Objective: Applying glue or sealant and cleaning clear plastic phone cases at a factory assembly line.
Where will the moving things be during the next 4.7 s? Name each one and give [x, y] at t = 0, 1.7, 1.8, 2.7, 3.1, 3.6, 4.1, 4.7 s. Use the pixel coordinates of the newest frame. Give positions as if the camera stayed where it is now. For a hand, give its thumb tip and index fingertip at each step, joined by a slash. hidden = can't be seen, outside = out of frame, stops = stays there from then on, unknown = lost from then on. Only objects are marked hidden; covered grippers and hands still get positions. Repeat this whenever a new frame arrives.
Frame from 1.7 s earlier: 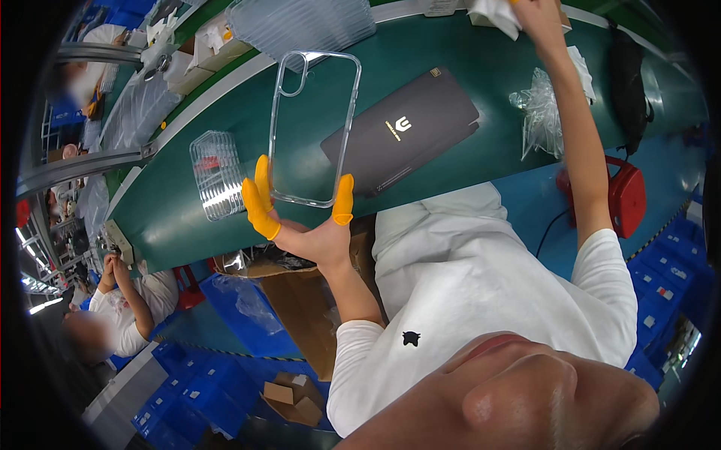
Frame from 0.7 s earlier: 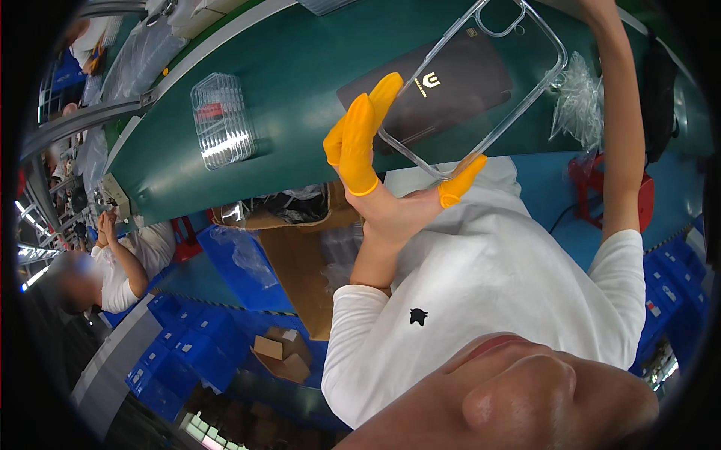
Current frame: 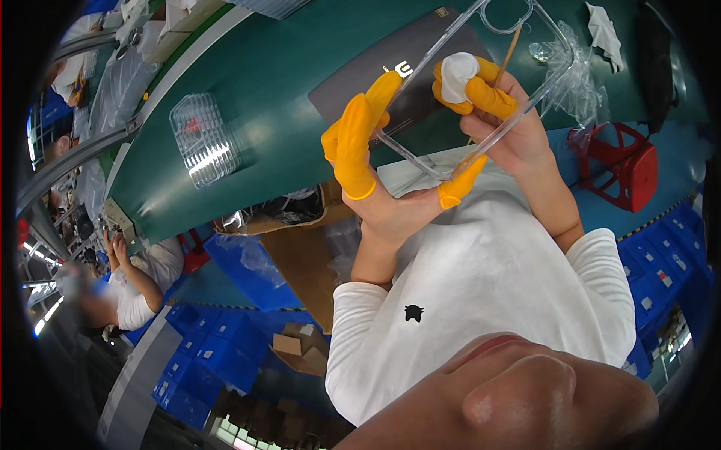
clear phone case: [473, 90] [432, 67] [429, 67] [422, 58] [418, 52] [431, 62] [264, 97] [189, 115]
small white wipe: [457, 77] [462, 80] [459, 86] [460, 86] [462, 90] [491, 43] outside outside
thin wooden stick: [505, 65] [485, 136] [486, 141] [480, 135] [484, 127] [535, 57] hidden hidden
left hand: [474, 164]/[357, 96] [445, 133]/[340, 91] [443, 128]/[337, 85] [449, 113]/[339, 67] [444, 110]/[321, 65] [441, 128]/[345, 77] [321, 139]/[219, 157] [249, 140]/[176, 180]
right hand: [486, 93]/[455, 63] [503, 105]/[476, 78] [501, 112]/[472, 86] [496, 110]/[470, 86] [500, 110]/[474, 88] [510, 62]/[501, 39] [491, 5]/outside outside

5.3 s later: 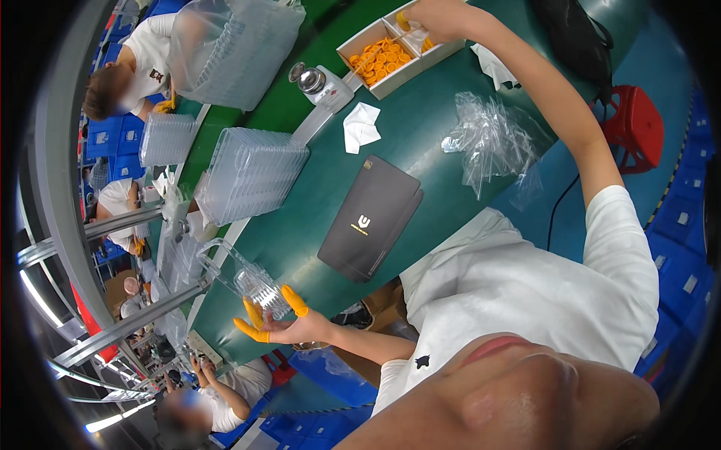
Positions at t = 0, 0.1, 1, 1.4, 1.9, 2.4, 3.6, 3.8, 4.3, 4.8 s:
clear phone case: [240, 278] [239, 276] [249, 249] [261, 241] [275, 222] [286, 244] [286, 216] [276, 219] [256, 234] [244, 258]
left hand: [280, 288]/[238, 321] [279, 285]/[237, 317] [283, 261]/[239, 291] [293, 250]/[244, 280] [330, 213]/[263, 229] [343, 205]/[276, 227] [323, 218]/[270, 253] [316, 225]/[264, 267] [302, 230]/[251, 280] [295, 262]/[247, 308]
right hand: [415, 41]/[404, 23] [425, 32]/[407, 21] [443, 51]/[427, 37] [426, 40]/[413, 36] [401, 43]/[394, 37] [402, 41]/[396, 35] unknown

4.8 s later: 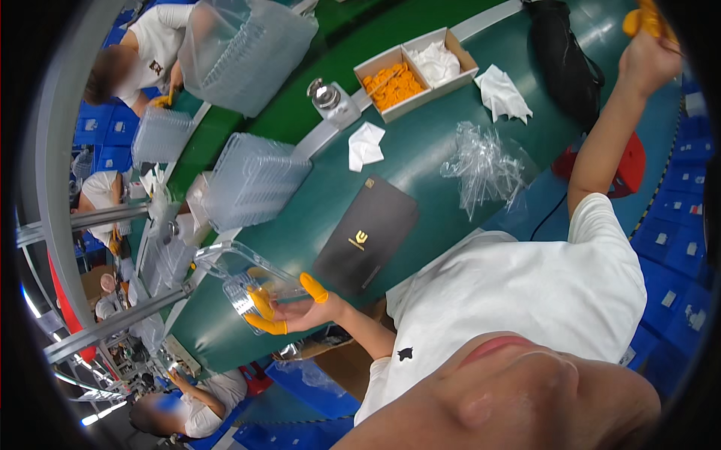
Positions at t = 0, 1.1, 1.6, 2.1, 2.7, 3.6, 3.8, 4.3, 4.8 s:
clear phone case: [248, 273] [279, 288] [242, 327] [246, 312] [248, 307] [251, 314] stops
clear phone case: hidden hidden hidden hidden hidden hidden hidden [213, 188] [376, 250]
thin wooden stick: [385, 83] hidden [389, 240] [392, 235] [391, 235] [388, 241] [384, 245] hidden hidden
left hand: [300, 279]/[250, 323] [329, 299]/[269, 327] [269, 329]/[238, 354] [270, 314]/[242, 335] [270, 315]/[242, 334] [263, 287]/[230, 296] [241, 230]/[207, 225] [237, 208]/[180, 200] [408, 263]/[350, 248]
right hand: outside [467, 45]/[468, 42] [386, 245]/[380, 239] [391, 238]/[384, 231] [391, 238]/[387, 231] [388, 241]/[384, 232] [385, 247]/[378, 239] [382, 249]/[382, 241] [389, 226]/[377, 209]

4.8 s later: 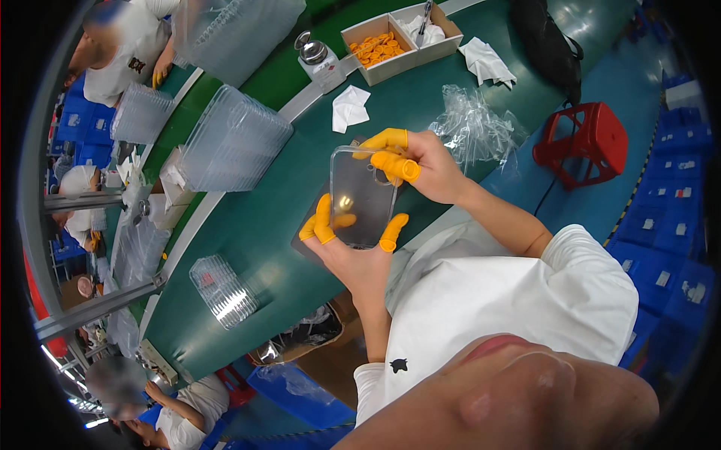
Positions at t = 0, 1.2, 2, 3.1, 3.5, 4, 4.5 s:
clear phone case: [363, 197] [373, 238] [359, 233] [353, 217] [365, 213] [380, 209] [342, 221]
thin wooden stick: hidden [409, 196] [409, 177] [385, 270] [412, 241] [412, 223] [412, 203]
clear protective film: [363, 197] [374, 238] [360, 233] [353, 217] [365, 213] [378, 210] [343, 221]
left hand: [398, 217]/[333, 198] [336, 266]/[360, 198] [325, 271]/[371, 193] [389, 232]/[369, 213] [390, 223]/[369, 203] [400, 221]/[386, 198] [312, 249]/[335, 181]
right hand: [378, 161]/[363, 148] [367, 194]/[374, 191] [384, 167]/[370, 175] [373, 231]/[366, 214] [371, 207]/[361, 192] [359, 195]/[358, 176] [358, 209]/[352, 194]

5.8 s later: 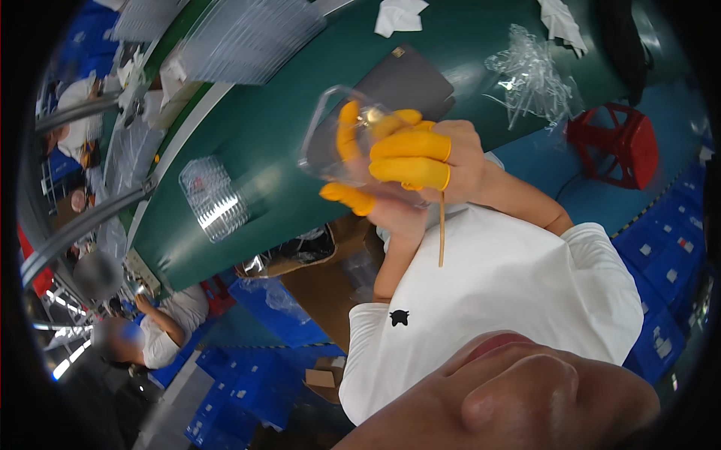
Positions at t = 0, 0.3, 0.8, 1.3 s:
clear phone case: [366, 146] [298, 162] [331, 143] [344, 143]
thin wooden stick: [442, 219] [626, 172] hidden hidden
clear protective film: [370, 148] [510, 164] [518, 70] [530, 73]
left hand: [314, 192]/[351, 108] [245, 195]/[269, 124] [289, 182]/[317, 106] [354, 179]/[318, 108]
right hand: [403, 171]/[391, 156] [593, 136]/[595, 108] [538, 67]/[547, 60] [581, 54]/[581, 33]

